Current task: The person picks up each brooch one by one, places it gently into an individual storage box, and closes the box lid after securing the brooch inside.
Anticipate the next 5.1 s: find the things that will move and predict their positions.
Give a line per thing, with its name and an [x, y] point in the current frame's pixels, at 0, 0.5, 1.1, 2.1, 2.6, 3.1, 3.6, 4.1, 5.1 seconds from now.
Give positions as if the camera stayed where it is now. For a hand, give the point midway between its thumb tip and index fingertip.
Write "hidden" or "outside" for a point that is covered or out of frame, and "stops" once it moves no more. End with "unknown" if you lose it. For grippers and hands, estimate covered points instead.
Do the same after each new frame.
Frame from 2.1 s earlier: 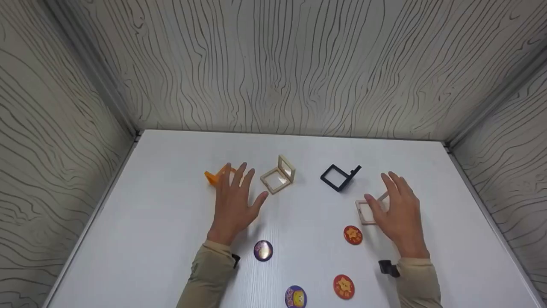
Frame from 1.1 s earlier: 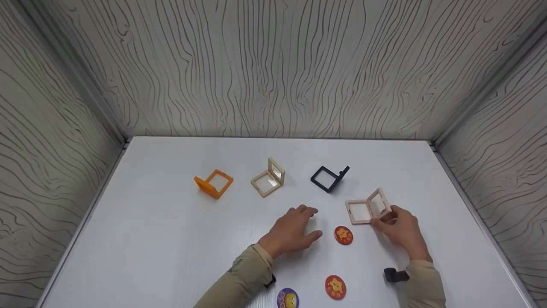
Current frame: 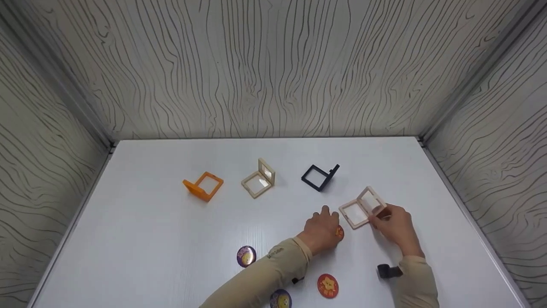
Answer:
red star brooch: [337, 233] [333, 232] [336, 223] [349, 217] [352, 220] stops
left hand: [344, 236] [340, 237] [339, 225] [353, 219] [356, 220] [356, 221] [356, 222] [357, 222] [351, 228]
right hand: [378, 223] [377, 223] [374, 222] [374, 222] [380, 209] [381, 209] [381, 209] [381, 209] [376, 215]

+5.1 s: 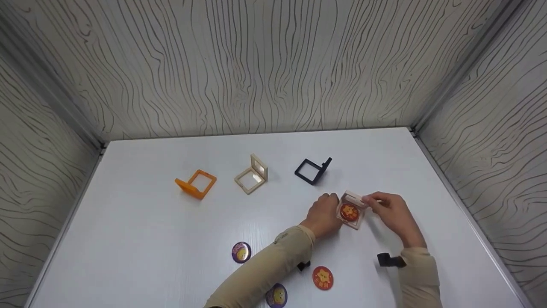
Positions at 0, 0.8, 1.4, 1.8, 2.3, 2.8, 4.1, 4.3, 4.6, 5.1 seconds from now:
left hand: [345, 220] [346, 219] [346, 219] [345, 219] [347, 219] [347, 221] [342, 223] [338, 224] [327, 227] [308, 228]
right hand: [369, 206] [363, 218] [361, 220] [360, 223] [360, 224] [360, 225] [360, 225] [358, 214] [348, 199] [326, 189]

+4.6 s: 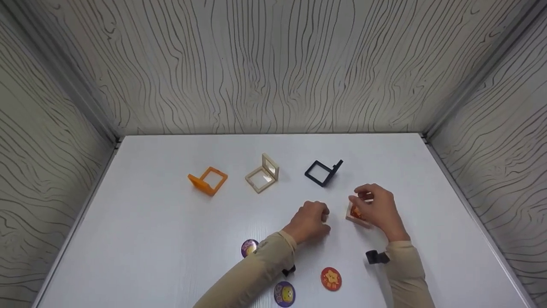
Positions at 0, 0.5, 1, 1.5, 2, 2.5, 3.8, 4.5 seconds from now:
black hinged display box: [324, 173] [324, 173] [324, 173] [324, 173] [324, 173] [323, 177] [316, 197] [306, 213]
left hand: [336, 229] [317, 229] [287, 227] [273, 241] [264, 250] [258, 249] stops
right hand: [358, 202] [337, 191] [333, 187] [335, 186] [338, 189] [340, 191] [333, 204] [321, 213]

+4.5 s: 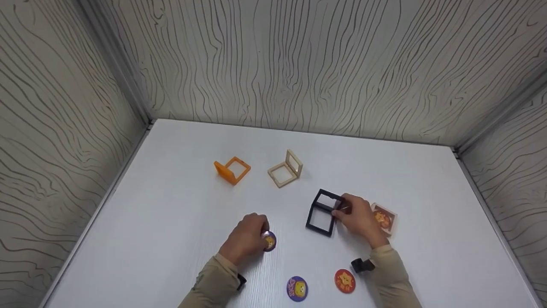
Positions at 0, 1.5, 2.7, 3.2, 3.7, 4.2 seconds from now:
black hinged display box: [325, 213] [305, 223] stops
purple cartoon brooch: [268, 241] [287, 225] [300, 228] stops
left hand: [275, 245] [292, 225] [304, 227] stops
right hand: [340, 216] [320, 225] [322, 213] stops

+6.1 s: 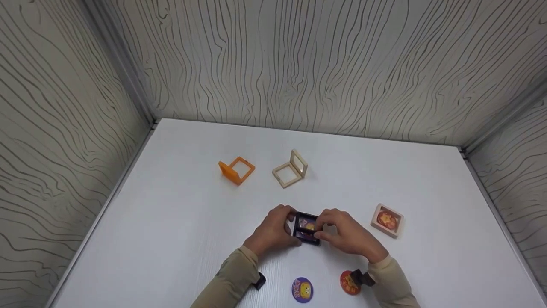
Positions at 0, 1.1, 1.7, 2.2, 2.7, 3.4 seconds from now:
left hand: [305, 237] [305, 236] [305, 233] [288, 218] [257, 198] [238, 181]

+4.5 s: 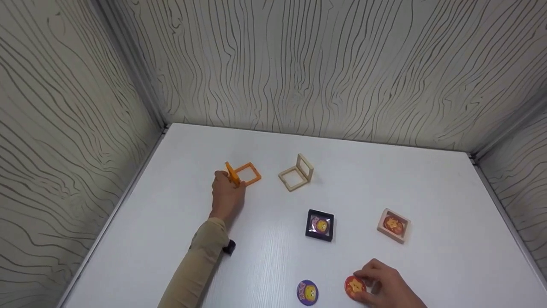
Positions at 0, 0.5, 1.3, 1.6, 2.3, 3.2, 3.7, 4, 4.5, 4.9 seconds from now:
orange hinged display box: [243, 175] [241, 176] [243, 187] [249, 196] [264, 214] [270, 238] stops
red star brooch: [356, 287] [356, 286] [356, 283] [356, 281] [351, 279] [307, 259] [281, 247] [275, 243] [270, 242] [269, 245]
left hand: [244, 186] [242, 190] [240, 194] [247, 201] [262, 216] [268, 235] [266, 234] [266, 233] [268, 237] [266, 239]
right hand: [359, 292] [360, 288] [362, 282] [363, 281] [359, 278] [316, 259] [292, 247] [286, 243] stops

